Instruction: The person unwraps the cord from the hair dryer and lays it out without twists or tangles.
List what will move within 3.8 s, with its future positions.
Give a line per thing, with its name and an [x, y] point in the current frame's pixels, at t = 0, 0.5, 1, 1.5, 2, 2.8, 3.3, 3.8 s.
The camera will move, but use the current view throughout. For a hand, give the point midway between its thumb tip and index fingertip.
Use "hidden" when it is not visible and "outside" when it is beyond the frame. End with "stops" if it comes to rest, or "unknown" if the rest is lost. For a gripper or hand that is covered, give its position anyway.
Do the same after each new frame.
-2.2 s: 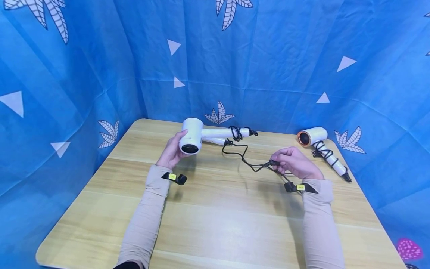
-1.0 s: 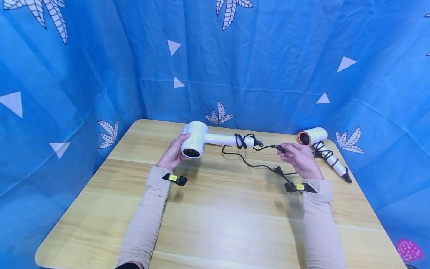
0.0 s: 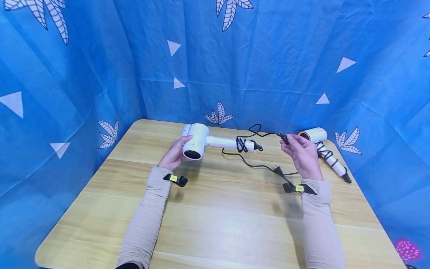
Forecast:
white hair dryer with black cord: [208, 141] [206, 141] [205, 140] [203, 138] [201, 136] stops
left hand: [190, 138] [188, 137] [187, 137] [185, 135] [183, 134] stops
right hand: [286, 136] [289, 134] [290, 133] [292, 137] [286, 149] [275, 157] [272, 151] [275, 146]

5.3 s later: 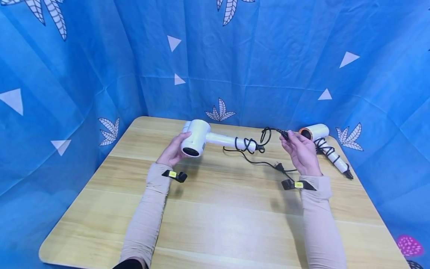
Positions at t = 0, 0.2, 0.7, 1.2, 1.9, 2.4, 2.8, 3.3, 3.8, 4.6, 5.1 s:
white hair dryer with black cord: [207, 137] [208, 138] [208, 139] [207, 137] [203, 134] [202, 133] [201, 132] [200, 130] [199, 129] [198, 129] [201, 132]
left hand: [189, 134] [190, 135] [190, 135] [189, 135] [185, 132] [182, 131] stops
right hand: [286, 133] [287, 131] [286, 130] [285, 129] [284, 131] [283, 137] [280, 142] [277, 145] [279, 142] [285, 136] [291, 133]

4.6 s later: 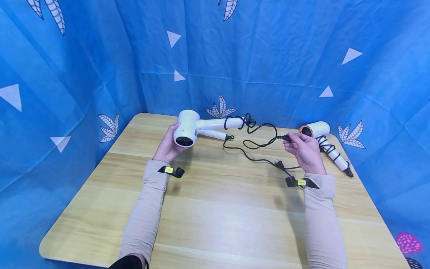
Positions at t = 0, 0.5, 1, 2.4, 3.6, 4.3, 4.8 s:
white hair dryer with black cord: [198, 126] [201, 129] [204, 132] [198, 125] [198, 125] [200, 127] [202, 130]
right hand: [286, 134] [292, 131] [298, 127] [302, 126] [286, 139] [288, 135] [290, 132]

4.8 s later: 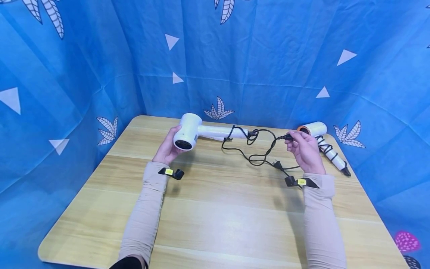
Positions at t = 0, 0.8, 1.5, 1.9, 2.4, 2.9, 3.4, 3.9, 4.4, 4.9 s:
right hand: [287, 132] [294, 128] [301, 124] [303, 124] [309, 122] [322, 123] [327, 131] [311, 134] [300, 129] [295, 127]

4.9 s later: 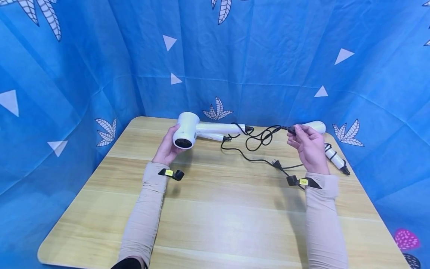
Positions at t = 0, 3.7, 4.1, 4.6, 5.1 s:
white hair dryer with black cord: [198, 129] [192, 162] stops
left hand: [178, 125] [163, 153] [174, 155] stops
right hand: [293, 127] [404, 147] [330, 154] [302, 158] [297, 161]

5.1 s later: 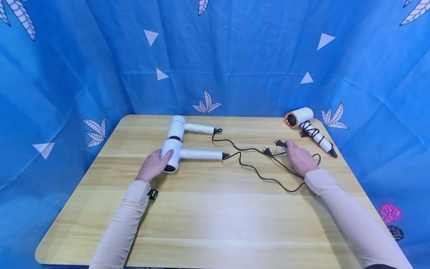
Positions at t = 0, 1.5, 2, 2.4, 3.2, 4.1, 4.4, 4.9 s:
white hair dryer with orange ring: [307, 126] [307, 126] [307, 126] [307, 126] [307, 126] [296, 130] [292, 132] [291, 132]
left hand: [164, 151] [169, 148] [168, 131] [213, 115] [266, 121] [271, 121] stops
right hand: [285, 148] [278, 137] [316, 119] [343, 133] [350, 149] [319, 151] [317, 150] [323, 145]

